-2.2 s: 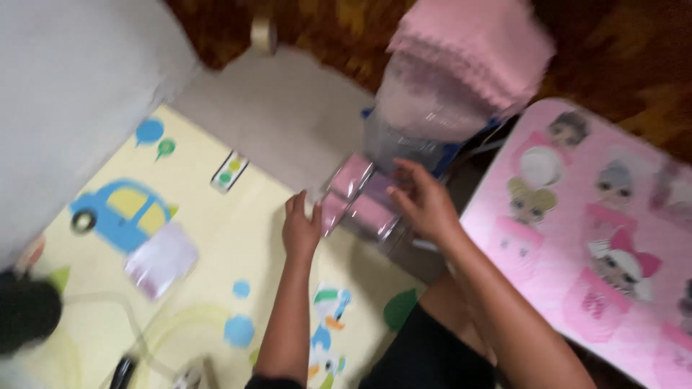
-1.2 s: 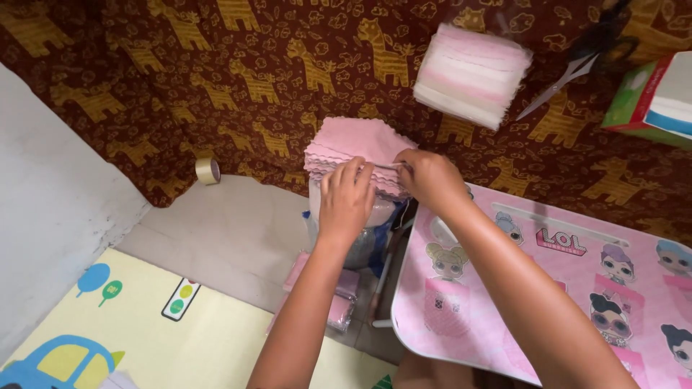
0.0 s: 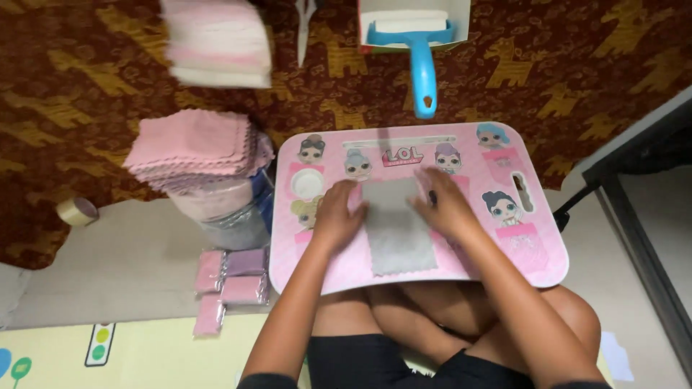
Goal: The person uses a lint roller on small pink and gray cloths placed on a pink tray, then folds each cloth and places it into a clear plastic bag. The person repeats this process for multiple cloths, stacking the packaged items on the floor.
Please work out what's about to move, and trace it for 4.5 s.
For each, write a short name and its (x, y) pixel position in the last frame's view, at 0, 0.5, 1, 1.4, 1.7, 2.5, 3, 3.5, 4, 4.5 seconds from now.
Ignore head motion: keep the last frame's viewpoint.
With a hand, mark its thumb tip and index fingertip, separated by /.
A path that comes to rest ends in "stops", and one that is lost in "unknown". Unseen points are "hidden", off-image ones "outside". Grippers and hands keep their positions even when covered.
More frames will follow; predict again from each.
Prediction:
pink and gray cloth: (397, 226) (399, 210) stops
blue lint roller: (416, 43) (416, 43) (416, 43) (457, 68) (433, 197) (423, 202) (445, 254) (410, 176) (452, 262) (386, 182)
left hand: (365, 205)/(358, 185) (380, 226)/(371, 195) (380, 231)/(375, 198) (382, 237)/(376, 201) (382, 238)/(378, 201) (383, 235)/(375, 200) (384, 235)/(375, 200) (382, 236)/(373, 202) (381, 236)/(374, 202) (344, 198)/(351, 187)
right hand: (412, 203)/(418, 171) (410, 216)/(413, 191) (458, 124)/(410, 125) (446, 147)/(450, 112) (440, 241)/(449, 206) (431, 238)/(426, 214) (457, 302)/(456, 267) (420, 210)/(417, 181) (469, 309)/(464, 275) (397, 214)/(393, 191)

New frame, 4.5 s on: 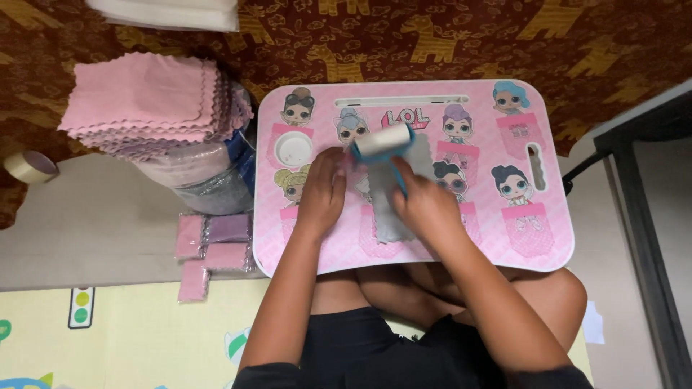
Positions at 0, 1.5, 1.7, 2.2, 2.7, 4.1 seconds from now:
blue lint roller: (387, 152) (397, 188) (392, 218) (389, 208) (435, 256) (415, 148)
left hand: (338, 170)/(346, 156) (351, 173)/(359, 162) (349, 174)/(359, 160) (356, 178)/(360, 163) (377, 203)/(371, 169) (383, 207)/(368, 165)
right hand: (398, 191)/(395, 163) (407, 233)/(402, 200) (407, 267)/(402, 237) (400, 252)/(395, 223) (449, 309)/(450, 272) (420, 188)/(421, 157)

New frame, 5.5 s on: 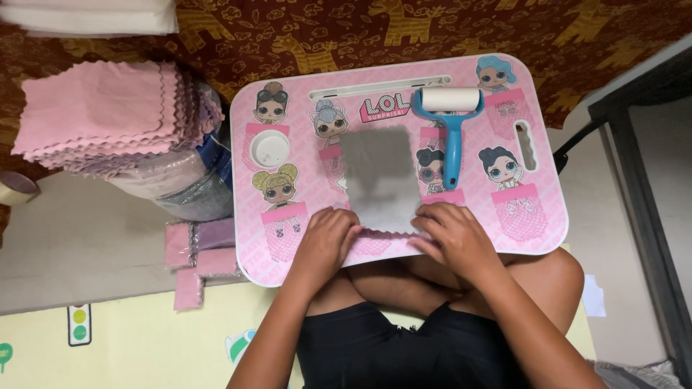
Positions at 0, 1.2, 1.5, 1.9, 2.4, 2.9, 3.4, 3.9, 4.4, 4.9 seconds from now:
pink and gray cloth: (382, 179) (381, 150) (381, 147) (378, 153) (376, 153) (364, 161) stops
blue lint roller: (451, 119) (451, 119) (447, 110) (438, 116) (445, 190) (394, 148) (415, 189) (397, 146) (392, 125) (393, 194)
left hand: (363, 229)/(358, 229) (344, 143)/(347, 133) (343, 139)/(354, 139) (338, 141)/(356, 143) (342, 150)/(355, 137) (336, 192)/(339, 167) (345, 202)/(356, 181) (344, 201)/(359, 185) (343, 199)/(355, 180) (336, 194)/(343, 169)
right hand: (411, 240)/(414, 225) (411, 134)/(404, 129) (431, 141)/(443, 113) (435, 160)/(438, 124) (456, 240)/(455, 203) (409, 195)/(401, 157) (426, 238)/(422, 199) (404, 188)/(400, 155) (396, 166)/(394, 133) (398, 244)/(395, 203)

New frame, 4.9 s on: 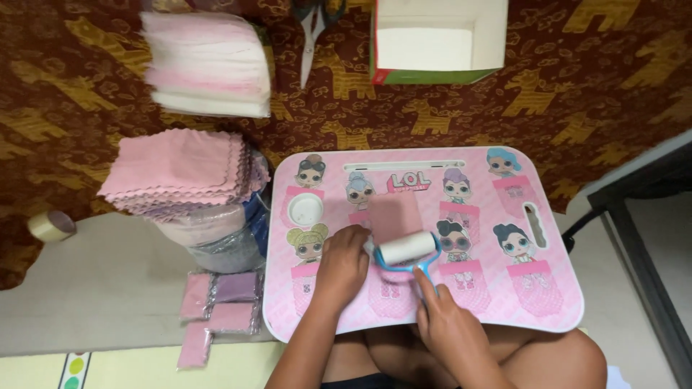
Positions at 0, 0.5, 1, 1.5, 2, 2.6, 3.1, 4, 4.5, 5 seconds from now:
pink and gray cloth: (395, 219) (395, 219) (401, 224) (401, 222) (399, 228) (412, 235) stops
blue lint roller: (412, 260) (391, 208) (464, 205) (466, 198) (470, 194) (470, 194) (466, 198) (419, 217) (443, 262) (449, 195)
left hand: (360, 256)/(369, 233) (354, 249)/(359, 227) (373, 211)/(364, 193) (375, 215)/(371, 203) (375, 211)/(383, 201) (388, 273)/(389, 250) (397, 282)/(399, 272) (393, 283)/(394, 275) (385, 282)/(394, 267) (393, 281)/(395, 268)
right hand: (418, 309)/(417, 268) (398, 249)/(398, 213) (463, 241)/(471, 212) (436, 227)/(446, 204) (410, 200)/(398, 187) (435, 267)/(437, 257) (472, 238)/(471, 206) (424, 255)/(423, 222) (447, 305)/(450, 271) (451, 231)/(455, 204)

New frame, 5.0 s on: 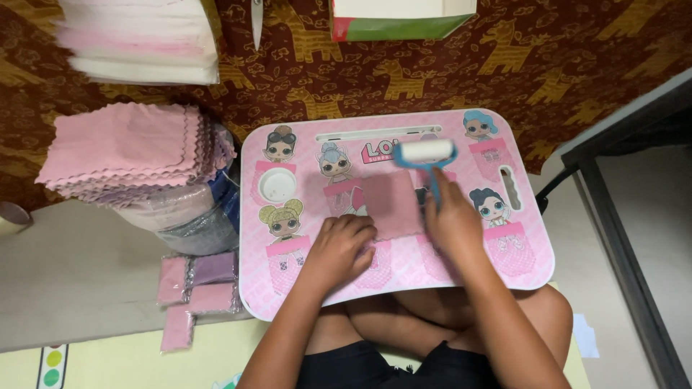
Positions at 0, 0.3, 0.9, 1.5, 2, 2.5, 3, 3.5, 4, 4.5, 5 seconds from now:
pink and gray cloth: (390, 205) (390, 205) (389, 203) (393, 194) (389, 185) (409, 200) (408, 213) (408, 213) (405, 200) (396, 193) (385, 188)
blue lint roller: (427, 161) (445, 159) (447, 159) (447, 159) (447, 159) (449, 159) (413, 196) (415, 219) (420, 240) (459, 235) (401, 210)
left hand: (373, 251)/(374, 238) (378, 245)/(374, 239) (380, 233)/(374, 234) (367, 199)/(365, 196) (362, 181)/(362, 179) (396, 233)/(380, 233) (356, 217)/(357, 207) (355, 218)/(359, 207) (403, 187)/(395, 176) (388, 239)/(390, 213) (370, 244)/(359, 222)
right hand: (429, 197)/(433, 169) (441, 196)/(452, 168) (406, 241)/(408, 219) (415, 195)/(408, 190) (403, 175)/(406, 176) (437, 191)/(456, 161) (421, 244)/(419, 210) (419, 266)/(417, 229) (424, 289)/(427, 252) (463, 285)/(468, 251) (408, 250)/(404, 218)

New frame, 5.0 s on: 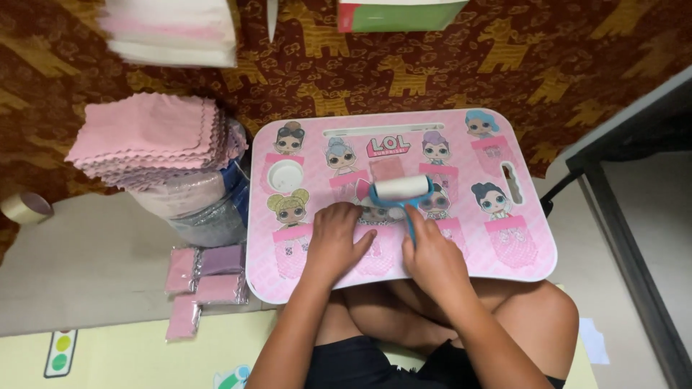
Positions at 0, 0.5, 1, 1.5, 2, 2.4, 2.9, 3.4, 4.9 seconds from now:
pink and gray cloth: (388, 175) (388, 175) (388, 175) (390, 178) (371, 190) stops
blue lint roller: (403, 199) (406, 211) (402, 198) (446, 186) (453, 168) (492, 60) outside (397, 12) (397, 12)
left hand: (373, 234)/(363, 213) (373, 232)/(363, 212) (364, 229)/(361, 210) (393, 226)/(392, 202) (358, 212)/(354, 188) (362, 214)/(356, 190) (360, 211)/(354, 185) (361, 212)/(354, 188) (358, 213)/(352, 193)
right hand: (410, 238)/(406, 208) (410, 253)/(406, 218) (408, 233)/(406, 205) (449, 227)/(452, 195) (458, 214)/(460, 179) (489, 135)/(503, 77) (405, 37)/outside (274, 80)/(258, 39) (193, 26)/(189, 20)

